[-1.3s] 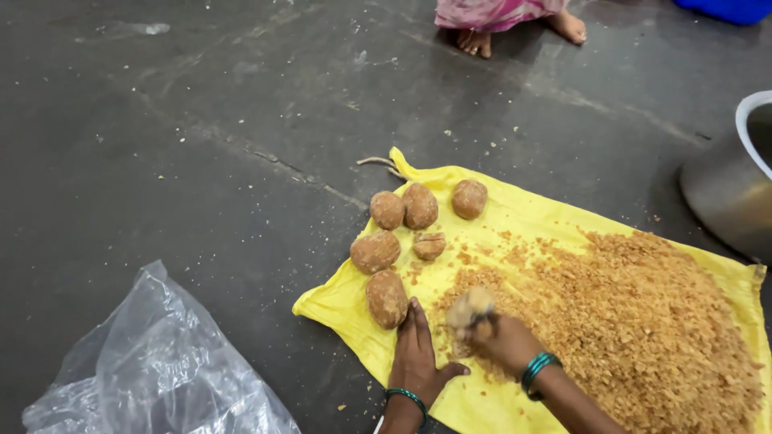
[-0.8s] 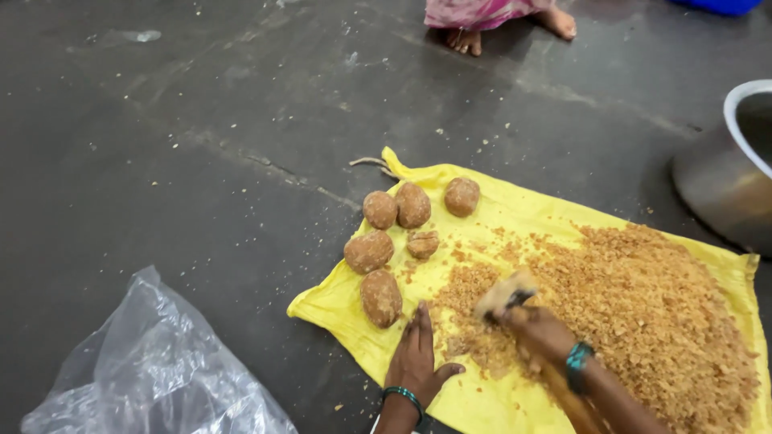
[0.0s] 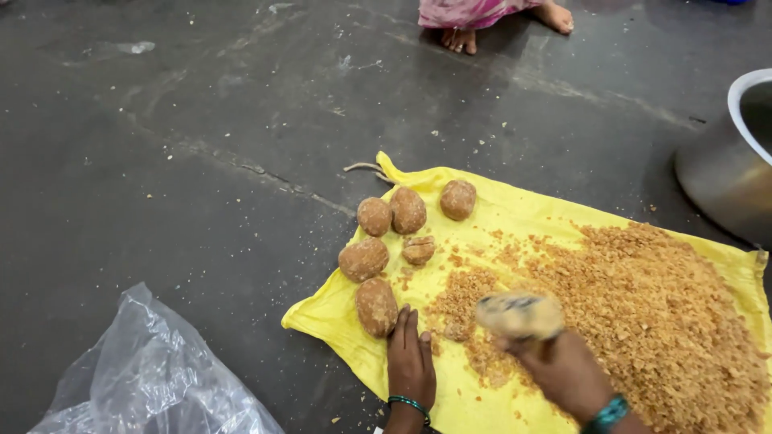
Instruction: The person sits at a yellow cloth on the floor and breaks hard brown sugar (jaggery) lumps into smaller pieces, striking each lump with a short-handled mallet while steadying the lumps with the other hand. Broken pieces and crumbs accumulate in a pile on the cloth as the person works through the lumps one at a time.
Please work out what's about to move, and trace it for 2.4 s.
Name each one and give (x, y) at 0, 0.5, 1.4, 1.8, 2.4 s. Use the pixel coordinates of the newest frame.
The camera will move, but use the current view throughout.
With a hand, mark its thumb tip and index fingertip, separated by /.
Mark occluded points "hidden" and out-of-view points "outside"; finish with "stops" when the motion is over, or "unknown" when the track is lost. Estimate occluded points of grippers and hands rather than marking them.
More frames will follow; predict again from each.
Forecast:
short-handled mallet: (520, 317) (482, 311) (494, 306) (517, 305) (489, 327)
left hand: (425, 331)/(411, 312) (419, 334)/(412, 312) (437, 339)/(427, 315) stops
right hand: (497, 342)/(503, 340) (464, 333)/(474, 332) (481, 325)/(492, 331) (498, 322)/(504, 324) (483, 344)/(497, 336)

